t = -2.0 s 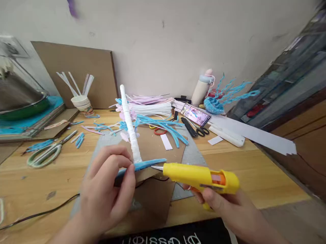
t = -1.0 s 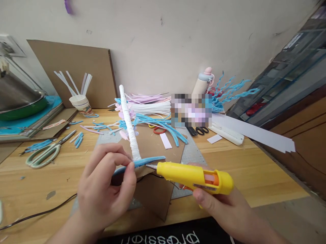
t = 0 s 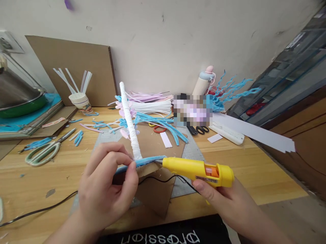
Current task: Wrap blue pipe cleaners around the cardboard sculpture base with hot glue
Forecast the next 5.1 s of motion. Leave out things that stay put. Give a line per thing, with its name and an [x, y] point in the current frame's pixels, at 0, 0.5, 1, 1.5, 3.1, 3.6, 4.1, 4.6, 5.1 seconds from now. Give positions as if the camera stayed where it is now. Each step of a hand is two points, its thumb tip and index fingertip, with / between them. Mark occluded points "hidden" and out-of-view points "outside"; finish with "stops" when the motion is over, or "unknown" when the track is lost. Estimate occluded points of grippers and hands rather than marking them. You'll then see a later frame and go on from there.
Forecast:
yellow hot glue gun: [200, 171] [204, 172] [203, 173] [211, 151] [207, 153] stops
pipe cleaner sculpture with white stem and blue-covered cardboard base: [136, 150] [137, 151] [137, 151] [136, 151] [131, 162] [136, 165] [142, 152] [152, 146] [154, 143]
right hand: [187, 178]/[182, 179] [193, 180]/[191, 182] [191, 179]/[201, 190] [205, 149]/[200, 159] [167, 171]/[165, 168] [170, 176]/[161, 175] [168, 172]/[158, 169] [168, 166]/[160, 161] [165, 161]/[155, 137]

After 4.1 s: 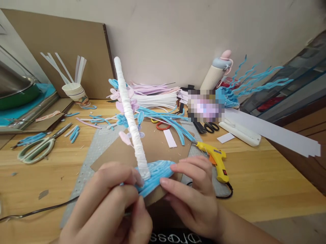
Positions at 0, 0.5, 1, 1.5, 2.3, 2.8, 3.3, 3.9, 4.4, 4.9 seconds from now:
yellow hot glue gun: [216, 157] [216, 157] [216, 157] [216, 157] [216, 157] [215, 155] [211, 159] [201, 168] [189, 163] [188, 161]
pipe cleaner sculpture with white stem and blue-covered cardboard base: [141, 160] [154, 156] [157, 151] [155, 145] [144, 140] [145, 143] [144, 142] [143, 140] stops
left hand: [131, 194]/[136, 199] [150, 174]/[156, 192] [154, 162]/[157, 176] [149, 163]/[153, 168] [149, 158]/[144, 166] [146, 155]/[143, 161] [143, 153]/[140, 160] [139, 152]/[138, 156] stops
right hand: [174, 186]/[161, 184] [174, 181]/[164, 176] [170, 171]/[159, 144] [166, 168]/[158, 148] [151, 169]/[152, 150] [217, 156]/[218, 154] unknown

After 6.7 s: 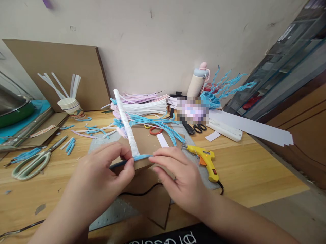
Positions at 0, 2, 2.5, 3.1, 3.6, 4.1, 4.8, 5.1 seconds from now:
pipe cleaner sculpture with white stem and blue-covered cardboard base: [134, 148] [137, 154] [134, 151] [130, 154] [129, 156] [128, 156] [126, 155] [132, 157]
right hand: [158, 168]/[150, 162] [149, 190]/[143, 177] [152, 173]/[146, 166] [150, 173]/[142, 172] [150, 176]/[142, 174] [152, 181]/[144, 172] [156, 170]/[145, 161] [157, 180]/[145, 166]

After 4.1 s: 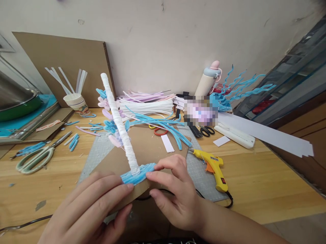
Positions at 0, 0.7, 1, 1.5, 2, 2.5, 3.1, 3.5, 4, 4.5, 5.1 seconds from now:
pipe cleaner sculpture with white stem and blue-covered cardboard base: [131, 159] [130, 158] [136, 161] [139, 161] [136, 157] [130, 151] [137, 160] [142, 167] [136, 161] [139, 162] [143, 163]
left hand: [120, 199]/[131, 190] [122, 191]/[132, 184] [131, 193]/[141, 185] [137, 191]/[145, 185] [133, 187]/[141, 180] [126, 183]/[131, 176] [132, 191]/[139, 185] [139, 199]/[147, 194] [136, 195]/[142, 191] [137, 194]/[144, 189] [142, 196]/[149, 192]
right hand: [157, 189]/[148, 178] [162, 176]/[149, 166] [163, 189]/[150, 172] [164, 190]/[155, 171] [170, 170]/[158, 160] [164, 153]/[151, 158] [172, 173]/[155, 170] [172, 205]/[154, 194] [167, 154]/[159, 158] [172, 171]/[156, 172] [175, 167]/[169, 158]

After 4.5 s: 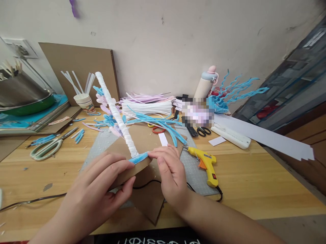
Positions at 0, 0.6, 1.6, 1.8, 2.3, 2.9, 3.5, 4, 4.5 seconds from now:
right hand: [160, 157]/[146, 158] [164, 156]/[159, 148] [153, 169]/[141, 158] [150, 177]/[138, 159] [159, 149]/[149, 149] [154, 172]/[141, 161] [157, 151]/[148, 150] [160, 153]/[148, 151] [151, 178]/[139, 160]

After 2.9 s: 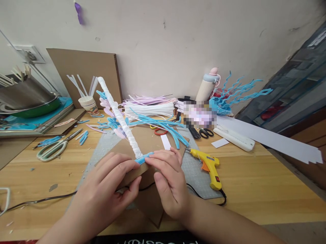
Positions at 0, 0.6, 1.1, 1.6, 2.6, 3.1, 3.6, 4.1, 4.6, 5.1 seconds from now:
right hand: [157, 174]/[144, 163] [159, 152]/[151, 152] [163, 155]/[150, 153] [154, 180]/[142, 162] [160, 161]/[155, 150] [162, 155]/[151, 152] [158, 171]/[146, 158] [165, 161]/[159, 148] [164, 155]/[152, 152] [155, 178]/[142, 161]

